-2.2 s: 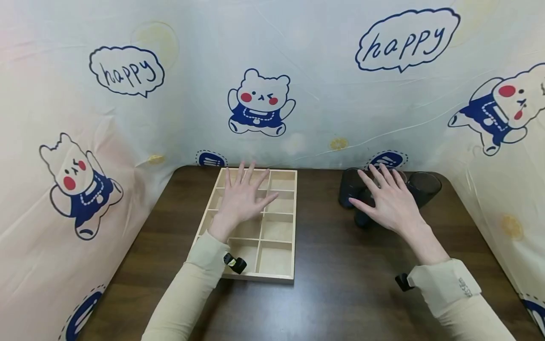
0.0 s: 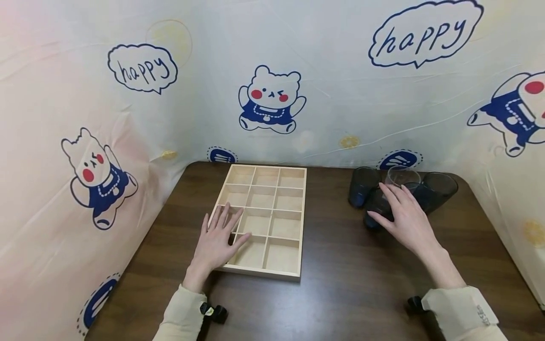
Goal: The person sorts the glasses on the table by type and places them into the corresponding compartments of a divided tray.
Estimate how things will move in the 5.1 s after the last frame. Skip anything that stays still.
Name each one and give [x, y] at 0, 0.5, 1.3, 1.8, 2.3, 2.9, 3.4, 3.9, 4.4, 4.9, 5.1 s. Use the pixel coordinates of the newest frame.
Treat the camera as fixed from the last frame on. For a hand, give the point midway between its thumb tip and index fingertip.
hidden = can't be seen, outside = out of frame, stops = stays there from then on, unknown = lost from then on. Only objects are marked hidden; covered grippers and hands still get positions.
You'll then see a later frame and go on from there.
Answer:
dark tinted glass tumbler: [377, 208] [377, 208] [377, 208] [379, 211] [379, 211] [379, 211] [378, 211] [372, 214] [364, 212] [351, 206] [346, 203]
right hand: [368, 200] [363, 204] [374, 199] [377, 203] [373, 208] [370, 210] [369, 209] [361, 209] [353, 206] [341, 202] [336, 198]

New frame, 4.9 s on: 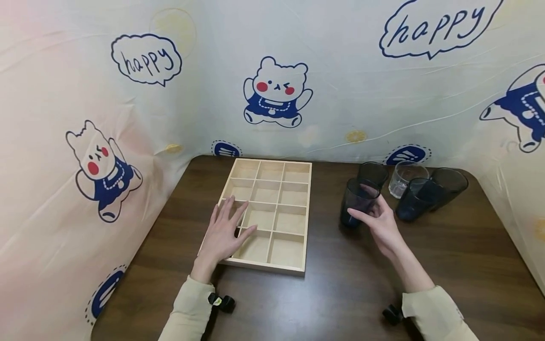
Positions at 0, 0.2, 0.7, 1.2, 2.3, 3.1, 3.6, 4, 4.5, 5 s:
dark tinted glass tumbler: [359, 203] [353, 199] [338, 189] [329, 177] [303, 161] [299, 168] stops
right hand: [348, 197] [342, 194] [328, 183] [319, 173] [293, 157] [289, 169] [289, 169] [289, 170] stops

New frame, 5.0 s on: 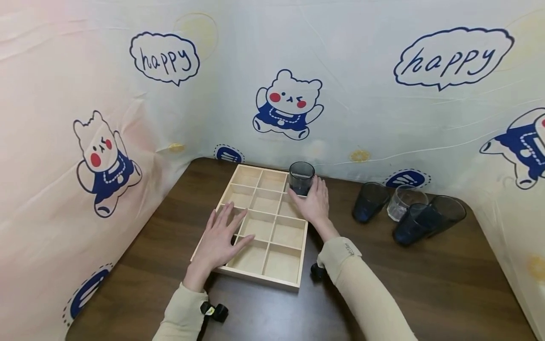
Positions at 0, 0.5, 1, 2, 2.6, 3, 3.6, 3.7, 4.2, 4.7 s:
right hand: [295, 183] [304, 184] [316, 193] [334, 212] [362, 229] [376, 228] [376, 222] [374, 222] [371, 217] [372, 208]

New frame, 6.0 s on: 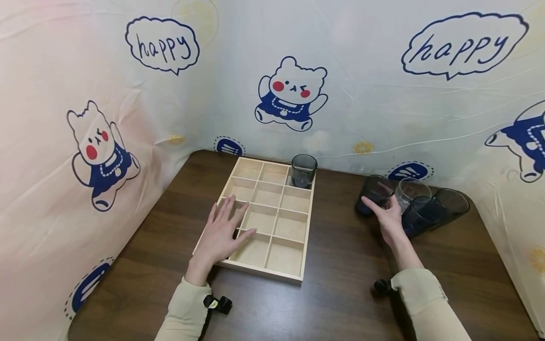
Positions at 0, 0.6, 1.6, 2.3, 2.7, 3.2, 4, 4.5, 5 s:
dark tinted glass tumbler: [375, 195] [376, 197] [365, 197] [351, 193] [340, 190] [319, 189] [303, 190] [298, 195] [298, 194]
right hand: [364, 189] [367, 189] [357, 190] [343, 189] [331, 186] [308, 184] [289, 190] stops

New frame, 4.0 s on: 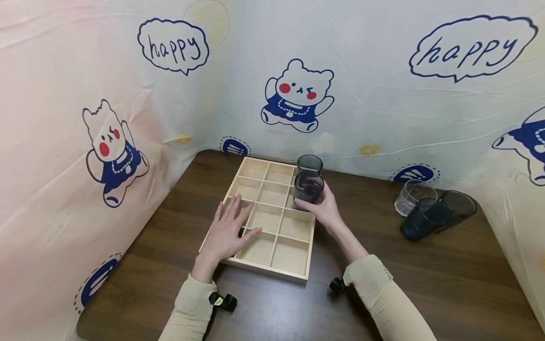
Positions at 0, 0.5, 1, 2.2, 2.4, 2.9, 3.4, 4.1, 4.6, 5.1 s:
right hand: [295, 190] [292, 195] [292, 193] [295, 194] [295, 194] [296, 193] [318, 202] [353, 227] [366, 233] [389, 240]

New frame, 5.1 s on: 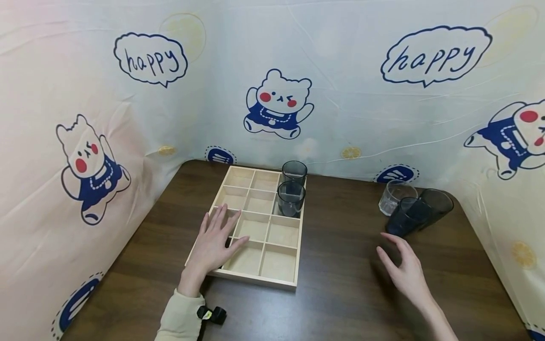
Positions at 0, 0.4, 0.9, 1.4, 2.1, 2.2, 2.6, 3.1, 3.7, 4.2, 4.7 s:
right hand: [373, 241] [387, 245] [400, 247] [413, 239] [406, 228] [406, 227] [403, 224] [398, 222] [397, 217] [395, 214] [391, 215]

